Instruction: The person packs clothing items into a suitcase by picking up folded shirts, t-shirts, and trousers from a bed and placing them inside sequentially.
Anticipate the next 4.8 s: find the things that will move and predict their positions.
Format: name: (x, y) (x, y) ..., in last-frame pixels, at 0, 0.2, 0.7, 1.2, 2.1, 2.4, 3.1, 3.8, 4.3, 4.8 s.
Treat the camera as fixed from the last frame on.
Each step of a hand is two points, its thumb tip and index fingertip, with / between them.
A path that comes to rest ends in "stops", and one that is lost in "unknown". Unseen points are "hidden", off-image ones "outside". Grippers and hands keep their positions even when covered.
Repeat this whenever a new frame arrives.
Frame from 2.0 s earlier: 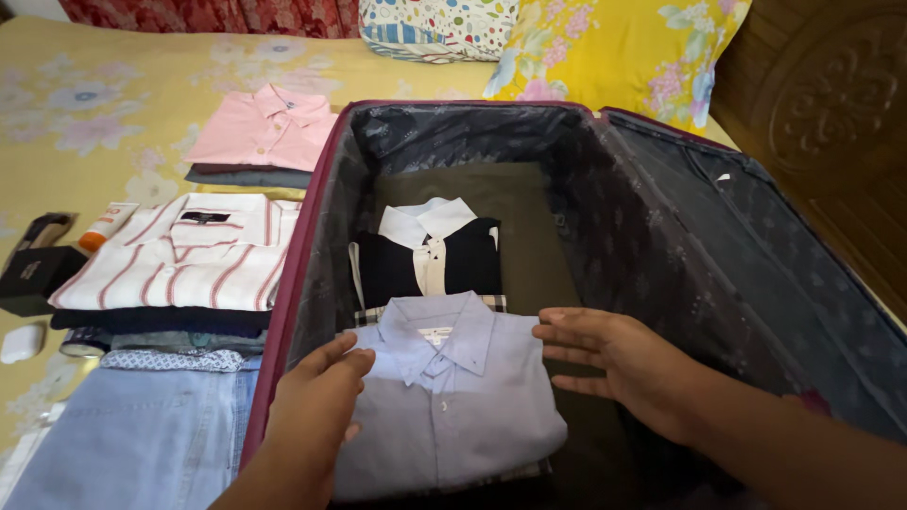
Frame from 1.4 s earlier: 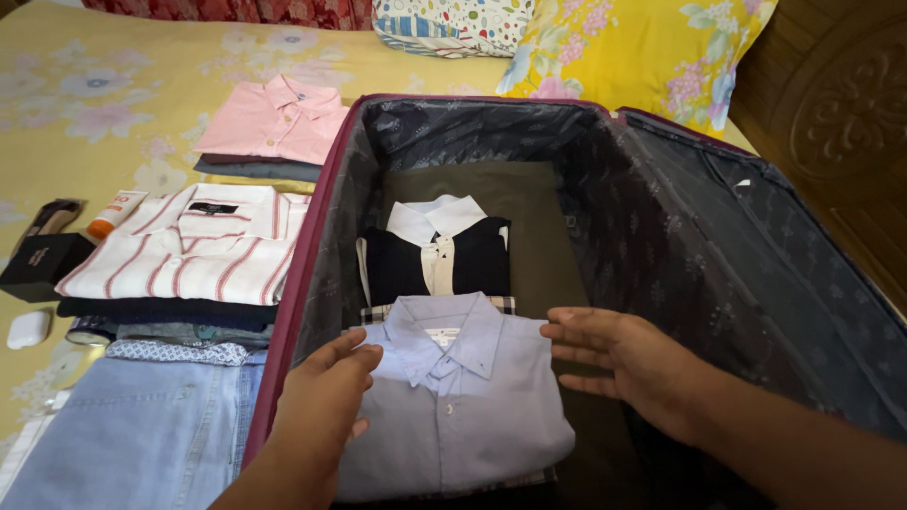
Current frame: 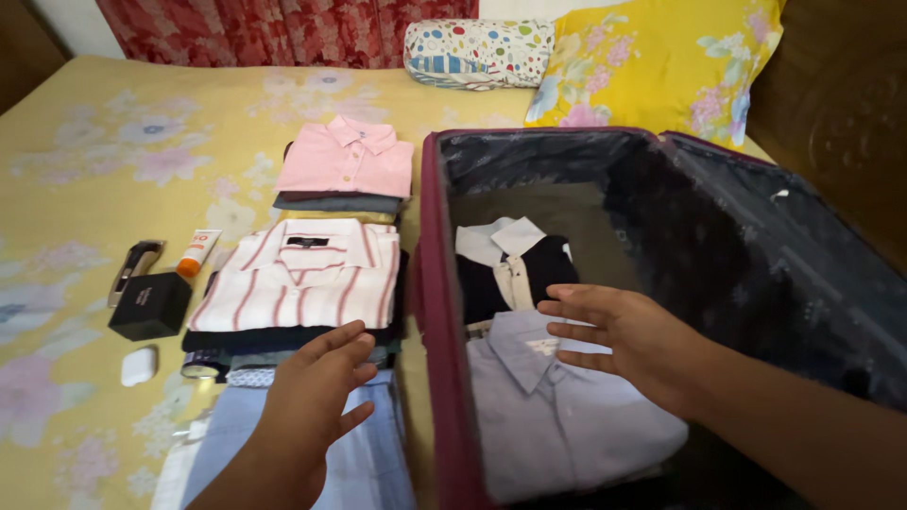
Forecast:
left hand: (367, 337)/(364, 333) (326, 349)/(330, 341) (249, 384)/(260, 373) (221, 375)/(236, 366) (201, 353)/(214, 348) (181, 330)/(197, 327) (136, 300)/(153, 302) (115, 346)/(139, 343) (104, 394)/(128, 388) (117, 374)/(141, 376)
right hand: (567, 288)/(550, 297) (545, 307)/(533, 309) (498, 331)/(495, 339) (472, 304)/(462, 312) (408, 254)/(403, 265) (383, 276)/(378, 283) (309, 323)/(314, 336) (303, 296)/(315, 306) (300, 243)/(307, 256) (303, 220)/(316, 232)

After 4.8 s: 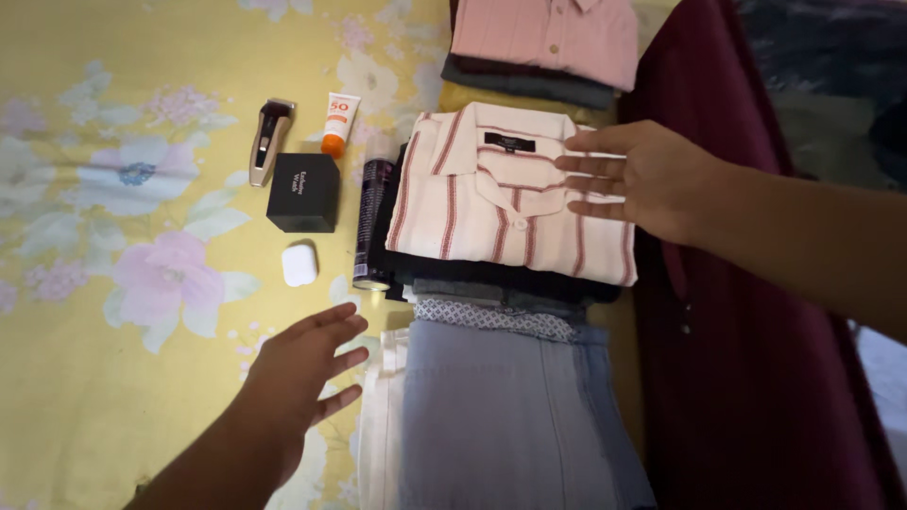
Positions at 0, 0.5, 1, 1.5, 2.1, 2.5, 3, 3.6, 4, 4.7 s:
white shirt with red stripes: (512, 193) (512, 193) (512, 193) (507, 180) (511, 182) (517, 175) (550, 211) (573, 286) (580, 350) (589, 364)
left hand: (353, 321)/(358, 315) (389, 211)/(384, 218) (419, 190)/(406, 208) (430, 170)/(421, 182) (420, 156)/(411, 167) (407, 164)/(407, 171) (416, 195)/(415, 194) (413, 267)/(405, 243) (405, 324)/(399, 293) (413, 334)/(407, 296)
right hand: (581, 137)/(567, 151) (560, 134)/(580, 136) (572, 143)/(591, 147) (578, 201)/(599, 208) (602, 189)/(603, 191) (629, 179)/(610, 178) (680, 205)/(650, 194) (728, 277)/(677, 244) (747, 331)/(692, 296) (755, 344)/(702, 307)

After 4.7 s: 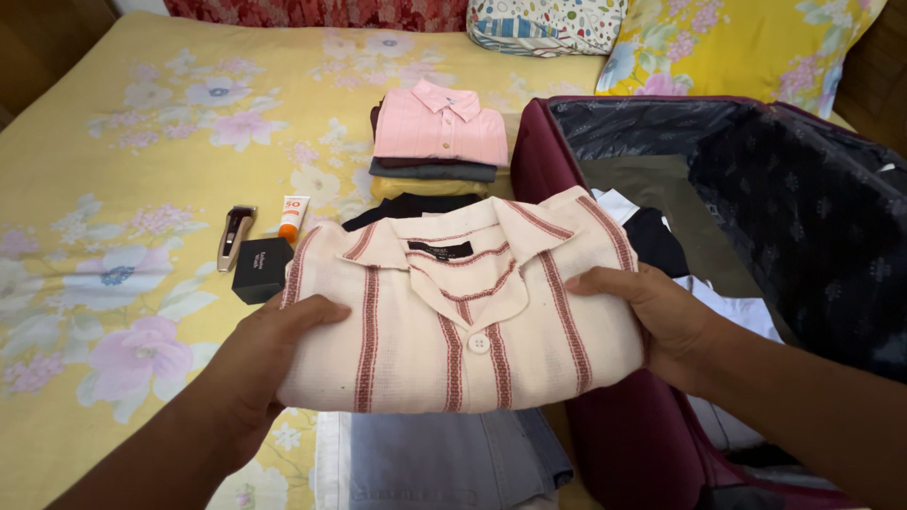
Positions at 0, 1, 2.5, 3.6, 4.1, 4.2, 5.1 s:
white shirt with red stripes: (462, 307) (566, 296) (673, 286) (728, 277) (752, 268) (758, 265) (760, 220)
left hand: (339, 305)/(341, 294) (452, 269)/(448, 261) (572, 263)/(547, 254) (629, 230)/(612, 226) (664, 221)/(640, 218) (662, 224)/(634, 225) (711, 192)/(679, 195)
right hand: (566, 277)/(552, 273) (699, 285)/(671, 278) (821, 275)/(763, 266) (899, 286)/(838, 278) outside/(853, 266) outside/(858, 261) (874, 203)/(824, 203)

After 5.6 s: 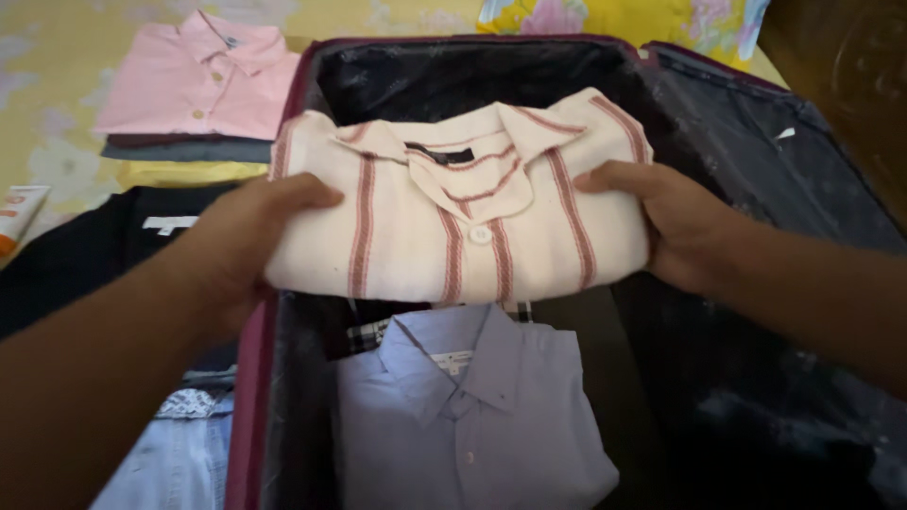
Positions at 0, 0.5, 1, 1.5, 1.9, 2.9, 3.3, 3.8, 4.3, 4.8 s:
white shirt with red stripes: (461, 203) (455, 173) (466, 167) (464, 188) (445, 222) (452, 236) (445, 232) stops
left hand: (333, 192)/(354, 199) (346, 162)/(341, 171) (382, 160)/(371, 152) (384, 196)/(369, 184) (367, 240)/(347, 234) (405, 276)/(385, 299) (400, 259)/(368, 269) (390, 268)/(348, 255) (381, 259)/(337, 250) (395, 273)/(348, 260)
right hand: (581, 180)/(559, 164) (555, 153)/(544, 143) (543, 148)/(534, 141) (524, 170)/(525, 157) (511, 200)/(517, 201) (519, 234)/(520, 242) (508, 223)/(513, 216) (529, 228)/(529, 230) (555, 232)/(557, 234) (577, 253)/(572, 246)

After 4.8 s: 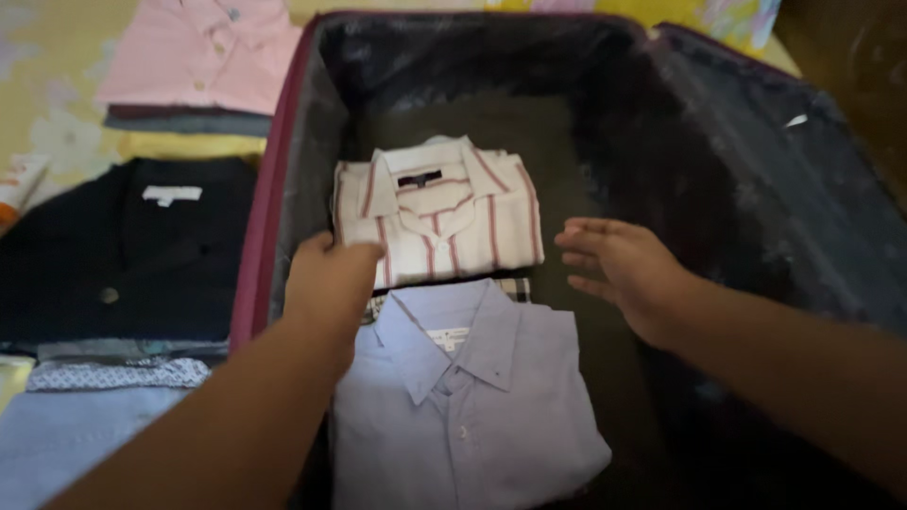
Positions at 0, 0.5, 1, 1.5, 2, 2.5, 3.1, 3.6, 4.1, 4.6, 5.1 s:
left hand: (375, 247)/(329, 234) (379, 330)/(328, 307) (389, 385)/(341, 353) (381, 392)/(334, 360) (372, 403)/(328, 375) (376, 403)/(335, 375) (368, 395)/(331, 368) (367, 379)/(333, 351) (349, 378)/(330, 352) (290, 397)/(292, 367) (64, 424)/(125, 385)
right hand: (570, 235)/(566, 229) (583, 310)/(581, 290) (599, 374)/(595, 347) (585, 388)/(585, 366) (577, 400)/(582, 380) (573, 398)/(575, 383) (568, 396)/(573, 378) (570, 398)/(572, 373) (556, 408)/(564, 386) (507, 419)/(519, 393) (370, 444)/(400, 414)

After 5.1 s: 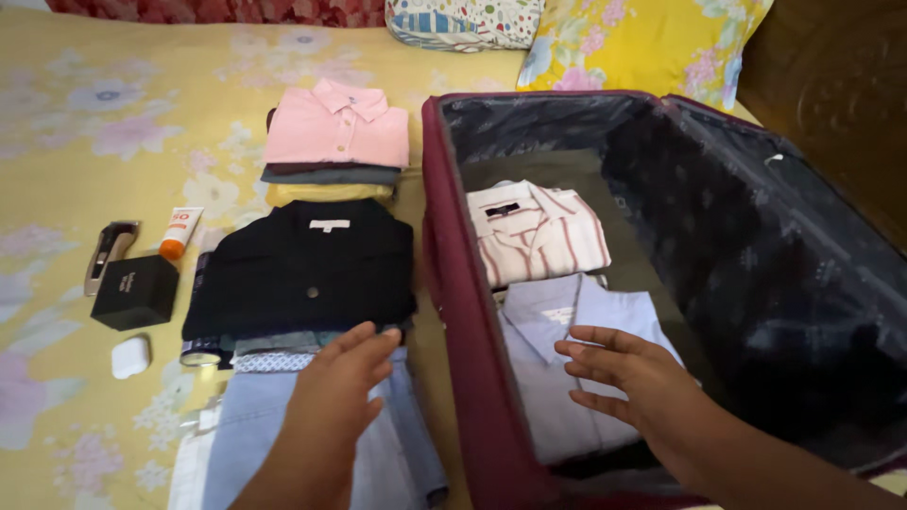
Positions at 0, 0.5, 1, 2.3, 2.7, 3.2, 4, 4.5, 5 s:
left hand: (390, 333)/(376, 332) (265, 374)/(268, 377) (215, 409)/(216, 412) (172, 384)/(183, 390) (163, 350)/(192, 352) (188, 354)/(211, 348) (147, 429)/(178, 423) (161, 458)/(169, 454) (157, 428)/(168, 430)
right hand: (574, 342)/(569, 341) (500, 357)/(505, 350) (441, 304)/(438, 300) (373, 264)/(384, 272) (372, 271)/(384, 278) (375, 293)/(385, 298) (371, 367)/(381, 369) (371, 387)/(382, 387) (370, 353)/(378, 357)

